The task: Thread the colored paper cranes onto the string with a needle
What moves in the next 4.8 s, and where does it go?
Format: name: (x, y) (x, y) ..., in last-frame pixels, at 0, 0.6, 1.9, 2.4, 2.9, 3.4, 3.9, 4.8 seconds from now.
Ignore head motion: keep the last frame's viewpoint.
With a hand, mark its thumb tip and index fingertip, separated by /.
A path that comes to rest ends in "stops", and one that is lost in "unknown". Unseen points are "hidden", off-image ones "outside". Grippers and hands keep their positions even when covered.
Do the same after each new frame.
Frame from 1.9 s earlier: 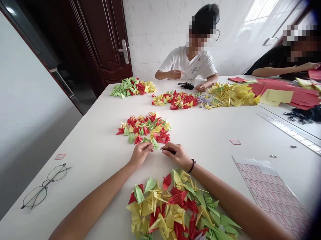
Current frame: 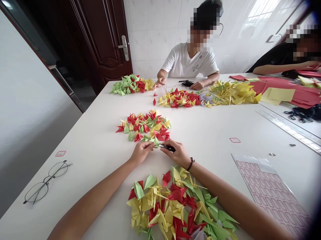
left hand: (155, 144)/(156, 149) (158, 147)/(159, 151) (155, 145)/(153, 146) (155, 146)/(153, 147) (154, 143)/(153, 146) (153, 144)/(152, 141) (151, 145)/(149, 138) (171, 171)/(177, 170)

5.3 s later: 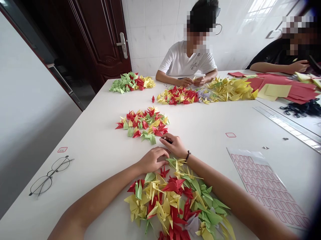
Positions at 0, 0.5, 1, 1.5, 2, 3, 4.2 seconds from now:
small black thread snips: (168, 139) (170, 134) (168, 136) (171, 145) (168, 142) stops
green paper crane: (172, 162) (167, 154) (158, 140) (152, 136) (152, 135) (156, 140) (156, 139)
yellow paper crane: (180, 165) (173, 154) (170, 160) stops
left hand: (169, 162)/(170, 159) (165, 153)/(163, 151) (157, 142)/(154, 141) (152, 139)/(149, 137) (152, 141)/(151, 138) (154, 144)/(154, 142) (156, 143)/(154, 140)
right hand: (160, 139)/(161, 140) (165, 132)/(166, 136) (164, 133)/(165, 139) (164, 138)/(169, 147) (163, 141)/(162, 141) (160, 143)/(161, 143) (161, 141)/(163, 139)

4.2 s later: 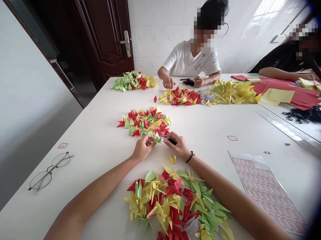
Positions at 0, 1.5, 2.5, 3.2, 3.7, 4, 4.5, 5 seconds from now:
green paper crane: (157, 139) (153, 136) (154, 139) (154, 139) (154, 139) (153, 139) (153, 137) (148, 135)
left hand: (157, 143)/(155, 140) (156, 140)/(153, 138) (158, 144)/(151, 144) (158, 144)/(151, 144) (158, 144)/(151, 144) (157, 143)/(152, 142) (154, 140)/(154, 135) (149, 138)/(149, 132)
right hand: (163, 141)/(165, 139) (162, 142)/(162, 136) (161, 145)/(160, 144) (160, 145)/(161, 145) (161, 145)/(162, 146) (161, 144)/(163, 146) (162, 142)/(164, 141) (162, 141)/(164, 141)

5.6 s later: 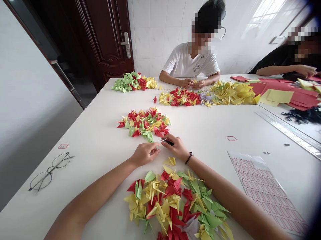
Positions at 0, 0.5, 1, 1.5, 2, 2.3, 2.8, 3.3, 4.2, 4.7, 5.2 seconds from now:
yellow paper crane: (171, 161) (171, 161) (171, 161) (172, 161) (172, 161) (171, 156) (159, 140) (160, 140) (155, 138) stops
red paper crane: (165, 176) (165, 176) (165, 176) (165, 176) (165, 176) (163, 170) (159, 162) stops
left hand: (159, 151)/(160, 147) (161, 154)/(161, 154) (171, 175)/(174, 161) (170, 168)/(173, 160) (169, 162)/(171, 161) (167, 156)/(167, 154) (159, 142)/(156, 141) (157, 140)/(157, 136) (155, 138)/(152, 137) stops

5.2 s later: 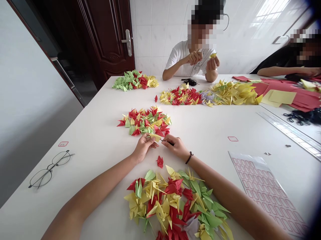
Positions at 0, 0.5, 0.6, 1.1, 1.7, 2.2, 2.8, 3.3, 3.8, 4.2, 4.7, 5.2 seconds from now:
small black thread snips: (169, 142) (170, 140) (170, 140) (169, 144) (167, 144) (167, 145) (167, 144) (167, 144) (167, 145) (167, 144) (171, 136) (171, 136)
yellow paper crane: (155, 137) (155, 136) (155, 138) (157, 142) (157, 144) (157, 145) (157, 144) (157, 144) (157, 144) (157, 143) (152, 134) (162, 138)
left hand: (156, 137)/(153, 137) (157, 139)/(153, 137) (158, 141)/(154, 138) (157, 143)/(157, 141) (154, 144)/(157, 143) (154, 145)/(156, 144) (153, 145)/(156, 144) (154, 144)/(156, 144) (155, 144)/(156, 144) (154, 143)/(156, 141) (154, 138)/(149, 146) (165, 162)/(161, 158)
right hand: (162, 142)/(165, 144) (163, 140)/(165, 139) (164, 140)/(165, 140) (162, 144)/(161, 144) (160, 146)/(160, 145) (160, 145)/(161, 145) (160, 145)/(160, 145) (160, 145)/(161, 145) (160, 145)/(161, 146) (160, 146)/(161, 144) (165, 136)/(167, 137) (166, 136)/(168, 136)

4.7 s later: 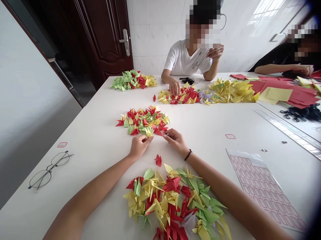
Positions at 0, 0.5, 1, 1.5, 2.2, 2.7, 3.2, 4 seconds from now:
small black thread snips: (169, 135) (169, 135) (168, 136) (168, 137) (169, 138) (170, 140) (167, 143) (167, 142)
yellow paper crane: (149, 133) (159, 137) stops
red paper crane: (159, 160) (159, 162) (159, 159) (159, 160) (157, 152) (156, 142) (156, 141) (154, 138)
left hand: (153, 137)/(147, 145) (163, 161)/(160, 157) (162, 167)/(161, 158) (163, 165)/(161, 157) (160, 151)/(159, 153) (157, 141)/(155, 141) (158, 144)/(157, 140) (155, 139)/(153, 139)
right hand: (163, 136)/(165, 136) (164, 135)/(166, 135) (162, 136)/(164, 136) (162, 137)/(163, 136) (162, 137)/(164, 136) (162, 140)/(165, 139) (161, 145)/(158, 141) (159, 144)/(159, 137)

